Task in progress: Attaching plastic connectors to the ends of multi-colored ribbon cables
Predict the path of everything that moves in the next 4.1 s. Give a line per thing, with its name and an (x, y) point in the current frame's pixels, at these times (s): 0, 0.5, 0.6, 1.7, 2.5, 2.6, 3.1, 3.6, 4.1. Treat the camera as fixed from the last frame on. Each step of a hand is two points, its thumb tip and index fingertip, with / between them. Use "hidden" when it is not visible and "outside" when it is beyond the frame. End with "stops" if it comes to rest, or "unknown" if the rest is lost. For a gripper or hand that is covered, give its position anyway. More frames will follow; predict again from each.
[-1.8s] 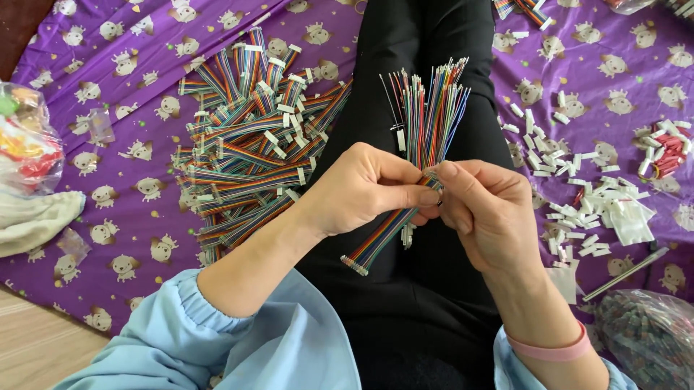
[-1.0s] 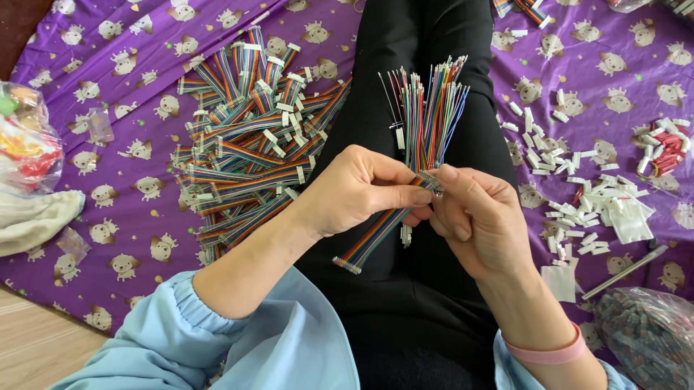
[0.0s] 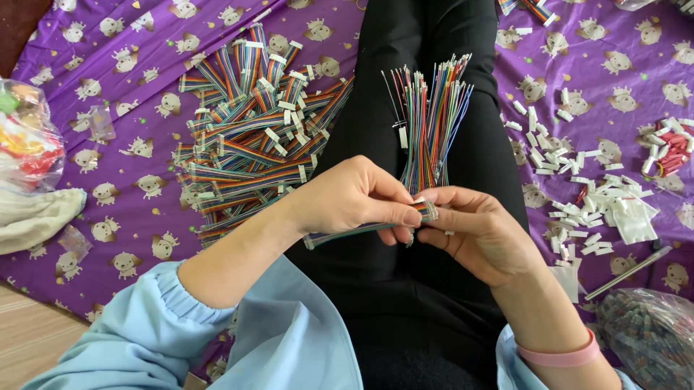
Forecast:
rainbow ribbon cable: (364, 227) (348, 223) (348, 224) (336, 223) (349, 231) (359, 223) (364, 221) (381, 202) (384, 199)
white plastic connector: (437, 206) (425, 215) (426, 218) (417, 217) (420, 209) (416, 212) (413, 213) (420, 201) (406, 197)
left hand: (420, 223)/(420, 224) (410, 228)/(406, 230) (408, 230)/(407, 232) (399, 229)/(397, 232) (403, 222)/(406, 232) (389, 222)/(395, 236) (392, 220)/(395, 235) (396, 207)/(390, 219) (392, 203)/(389, 209)
right hand: (427, 213)/(418, 199) (435, 216)/(424, 205) (434, 219)/(424, 207) (421, 221)/(416, 209) (414, 209)/(416, 200) (409, 217)/(413, 205) (411, 220)/(412, 212) (416, 204)/(418, 196) (413, 200)/(413, 192)

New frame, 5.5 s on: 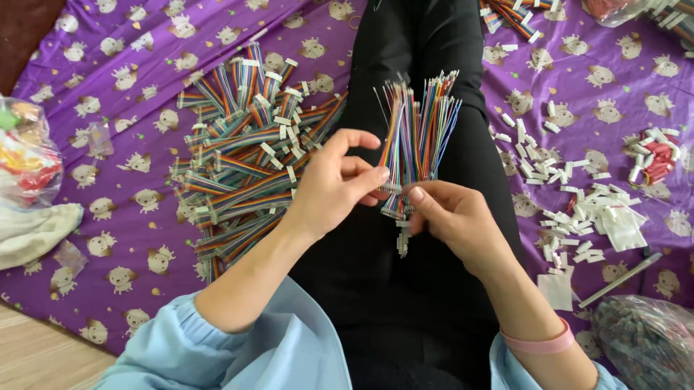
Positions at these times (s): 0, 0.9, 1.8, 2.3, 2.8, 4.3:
rainbow ribbon cable: (394, 139) (375, 160) (387, 230) (386, 234) (381, 236) (367, 220)
left hand: (387, 173)/(377, 144) (379, 139)/(393, 135) (432, 207)/(435, 212) (430, 211)/(433, 215) (428, 211)/(430, 208) (414, 211)/(415, 212)
right hand: (413, 190)/(401, 190) (398, 227)/(400, 230) (441, 170)/(417, 173) (438, 177)/(422, 190) (434, 177)/(417, 186) (419, 204)/(416, 195)

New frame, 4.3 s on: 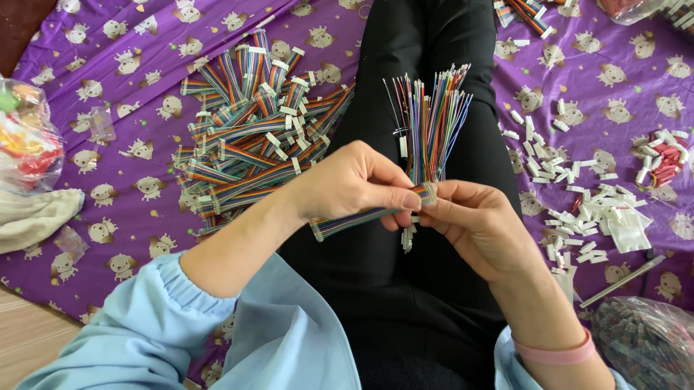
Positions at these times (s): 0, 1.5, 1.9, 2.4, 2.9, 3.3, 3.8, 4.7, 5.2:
rainbow ribbon cable: (371, 214) (361, 197) (358, 199) (356, 200) (349, 198) (347, 201) (346, 206) (358, 209) (385, 187)
white plastic connector: hidden (436, 185) (436, 188) (431, 191) (427, 197) (423, 197) (416, 202) (423, 204) (429, 189)
left hand: (420, 206)/(420, 207) (419, 201)/(419, 199) (416, 200)/(415, 202) (414, 207)/(415, 204) (408, 208)/(409, 206) (405, 208)/(407, 208) (403, 210)/(406, 212) (401, 204)/(404, 217) (406, 189)/(390, 200)
right hand: (424, 200)/(420, 191) (448, 185)/(431, 179) (445, 189)/(429, 183) (441, 193)/(425, 182) (436, 198)/(423, 188) (427, 198)/(424, 188) (414, 206)/(418, 193) (419, 205)/(426, 193) (425, 189)/(427, 182)

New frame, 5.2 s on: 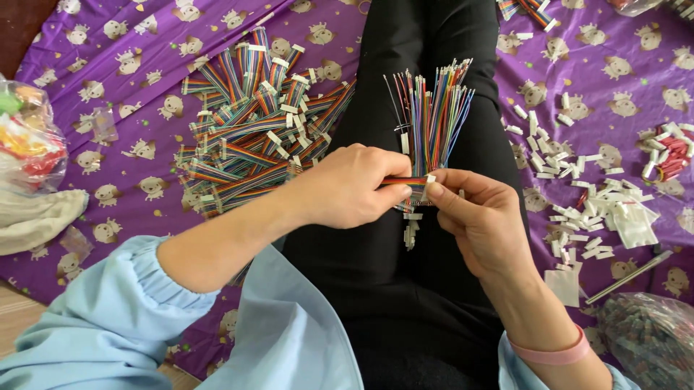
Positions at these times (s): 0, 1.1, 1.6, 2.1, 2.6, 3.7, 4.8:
rainbow ribbon cable: (385, 184) (399, 187) hidden hidden hidden hidden hidden
rainbow ribbon cable: hidden hidden (419, 144) (415, 123) (439, 113) (384, 210) (371, 205)
left hand: (406, 186)/(390, 197) (399, 178)/(387, 188) (342, 151)/(348, 145) (418, 177)/(408, 183) (433, 182)/(445, 178) (442, 178)/(444, 190) (422, 183)/(424, 183)
right hand: (425, 186)/(427, 179) (422, 188)/(421, 183) (428, 194)/(434, 199) (443, 190)/(414, 203) (416, 197)/(410, 208) (447, 147)/(434, 155) (440, 197)/(430, 142)

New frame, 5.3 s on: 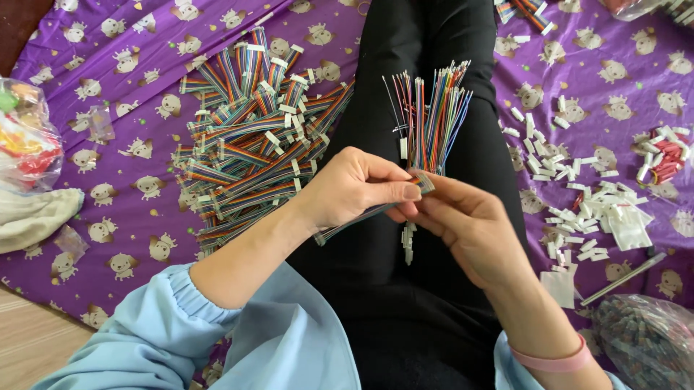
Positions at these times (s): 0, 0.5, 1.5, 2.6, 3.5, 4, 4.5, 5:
rainbow ribbon cable: (371, 211) (369, 205) (364, 205) (366, 224) (350, 216) (350, 218) (350, 218) (340, 219)
white plastic connector: hidden hidden hidden (432, 200) (431, 210) (429, 210) (427, 213) (420, 211)
handful of white plastic connectors: (408, 237) (410, 244) (408, 244) (453, 218) hidden hidden hidden (463, 207)
left hand: (418, 193)/(423, 198) (418, 181)/(420, 182) (417, 184)/(418, 185) (420, 225)/(420, 225) (413, 227)/(411, 225) (411, 226)/(410, 228) (412, 225)/(410, 227) (404, 224)/(404, 225)
right hand: (424, 200)/(410, 175) (408, 267)/(407, 227) (417, 242)/(411, 243) (441, 197)/(435, 187) (439, 216)/(424, 199) (437, 212)/(421, 199) (434, 214)/(420, 200) (422, 214)/(419, 201)

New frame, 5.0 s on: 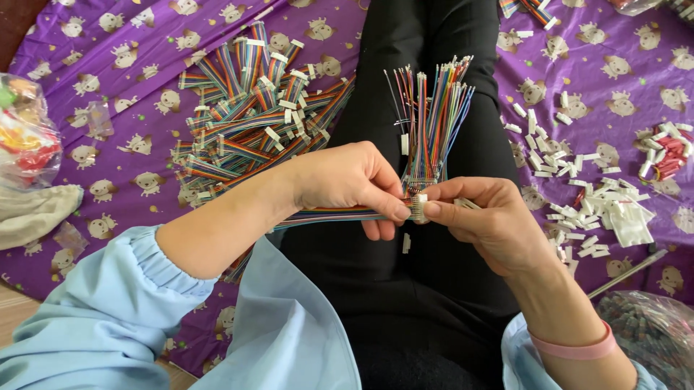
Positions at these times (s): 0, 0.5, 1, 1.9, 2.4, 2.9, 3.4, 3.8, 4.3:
rainbow ribbon cable: (342, 216) (342, 220) (370, 218) (384, 196) (354, 216) (388, 202) hidden hidden hidden
rainbow ribbon cable: hidden hidden hidden hidden hidden hidden (424, 138) (400, 130) (429, 115)
white plastic connector: (422, 208) (418, 206) (418, 207) (422, 193) (418, 196) (417, 199) hidden hidden hidden
handful of white plastic connectors: (466, 204) (459, 206) (457, 215) (458, 204) (455, 202) (451, 204) (459, 190) hidden hidden
left hand: (407, 221)/(406, 222) (408, 215)/(406, 222) (398, 210)/(398, 230) (403, 197)/(387, 207) (394, 201)/(384, 211) (396, 201)/(390, 207) (364, 174)/(368, 161) (419, 172)/(435, 172) (431, 185)/(444, 183)
right hand: (424, 211)/(421, 197) (420, 208)/(422, 198) (412, 210)/(418, 199) (423, 191)/(423, 185) (420, 194)/(421, 190) (419, 197)/(417, 192) (429, 179)/(441, 187) (425, 195)/(418, 212) (415, 202)/(419, 222)

